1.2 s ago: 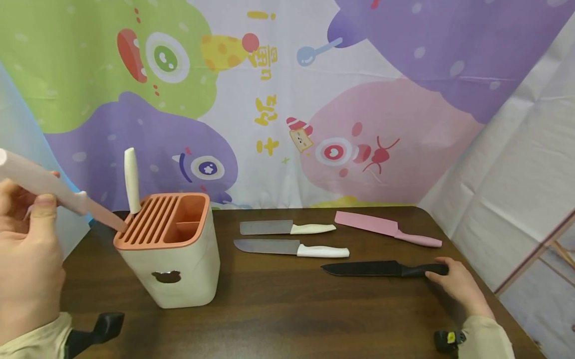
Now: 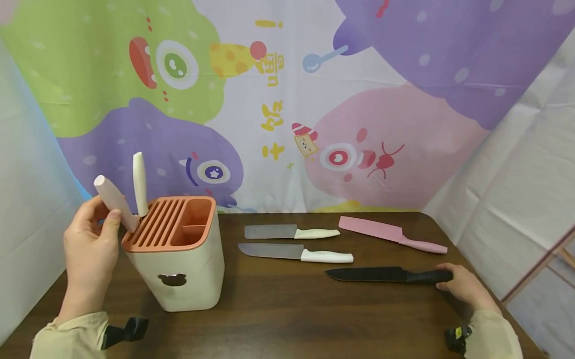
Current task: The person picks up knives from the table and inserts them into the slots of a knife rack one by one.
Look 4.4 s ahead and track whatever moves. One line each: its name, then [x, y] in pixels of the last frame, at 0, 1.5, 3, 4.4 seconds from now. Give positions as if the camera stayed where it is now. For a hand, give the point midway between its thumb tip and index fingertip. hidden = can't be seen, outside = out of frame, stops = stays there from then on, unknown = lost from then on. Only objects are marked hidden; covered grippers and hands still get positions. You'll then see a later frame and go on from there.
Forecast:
black knife: [392, 275] [398, 278] hidden [393, 257]
left hand: [123, 200] [130, 206] [132, 219] [127, 219]

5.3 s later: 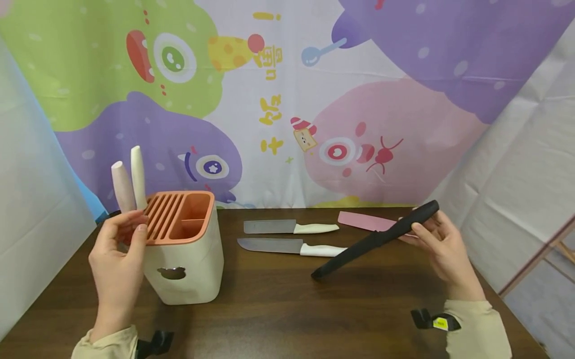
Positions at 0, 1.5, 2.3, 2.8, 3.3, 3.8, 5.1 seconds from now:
black knife: [379, 239] [325, 236] [313, 241] [305, 247] [297, 248] [293, 250] [292, 250]
left hand: [147, 215] [219, 212] [259, 219] [284, 232] [297, 242] stops
right hand: [405, 219] [330, 203] [310, 213] [302, 218] [297, 220] stops

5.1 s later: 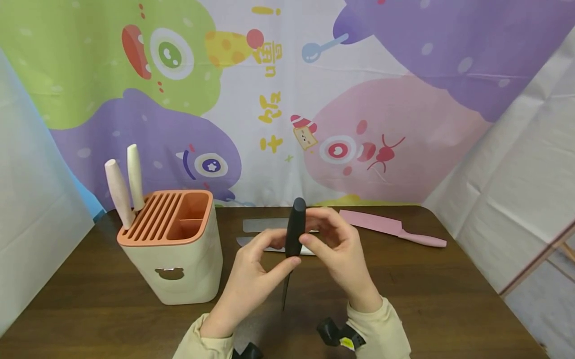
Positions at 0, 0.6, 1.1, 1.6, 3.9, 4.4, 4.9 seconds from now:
black knife: [292, 251] [290, 251] [280, 248] [253, 232] hidden hidden hidden
white-handled santoku knife: [278, 248] [278, 248] [278, 248] [278, 248] [297, 246] stops
left hand: [296, 243] [294, 243] [283, 238] [255, 223] unknown
right hand: [297, 223] [299, 222] [299, 222] [307, 225] [339, 251] stops

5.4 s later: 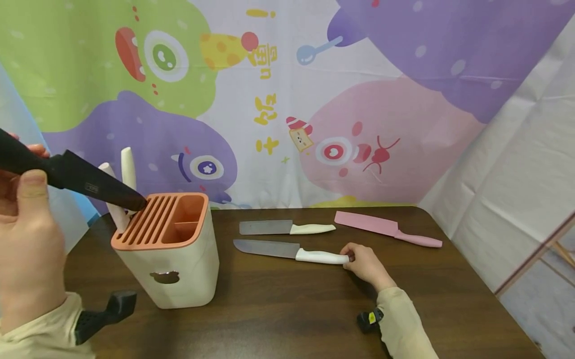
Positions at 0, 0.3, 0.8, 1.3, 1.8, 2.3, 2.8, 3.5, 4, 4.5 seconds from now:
black knife: [61, 171] [73, 176] [91, 183] [99, 194] [108, 195] [115, 196] [117, 196] stops
left hand: [44, 156] [64, 159] [94, 170] [104, 183] [117, 193] [125, 200] [126, 203] [128, 204] [124, 207] [120, 211]
right hand: [337, 256] [337, 256] [338, 256] [338, 255] [337, 254] [337, 255] [337, 255] [341, 251] [341, 246] [335, 234]

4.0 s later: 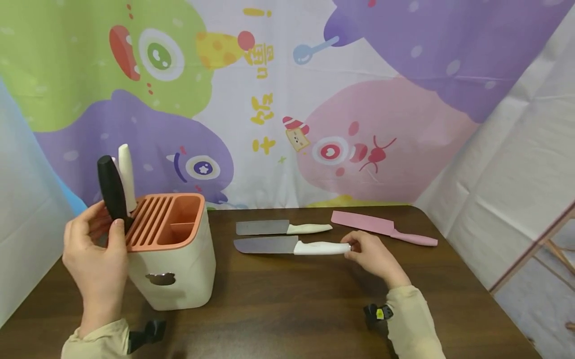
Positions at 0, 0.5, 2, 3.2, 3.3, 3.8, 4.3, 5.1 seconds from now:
white-handled santoku knife: [293, 245] [289, 240] [272, 227] [283, 242] [283, 243] [284, 245] [280, 242] [269, 243]
left hand: [119, 208] [114, 212] [235, 227] [284, 236] [285, 237] [285, 236] [280, 234] [270, 230]
right hand: [338, 245] [332, 234] [294, 197] [283, 192] [283, 193] [283, 198] [285, 213] [296, 213]

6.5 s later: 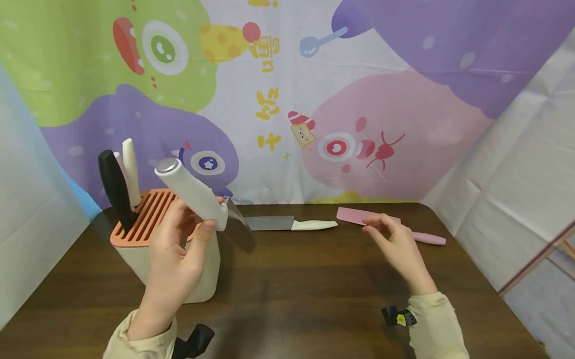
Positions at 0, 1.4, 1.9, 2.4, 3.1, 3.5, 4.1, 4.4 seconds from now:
white-handled santoku knife: [216, 212] hidden [85, 191] [79, 198] [91, 202] [96, 204] [102, 204] [104, 208]
right hand: [358, 223] [390, 228] [402, 229] [410, 228] [414, 230] [416, 239] [417, 246] [415, 245]

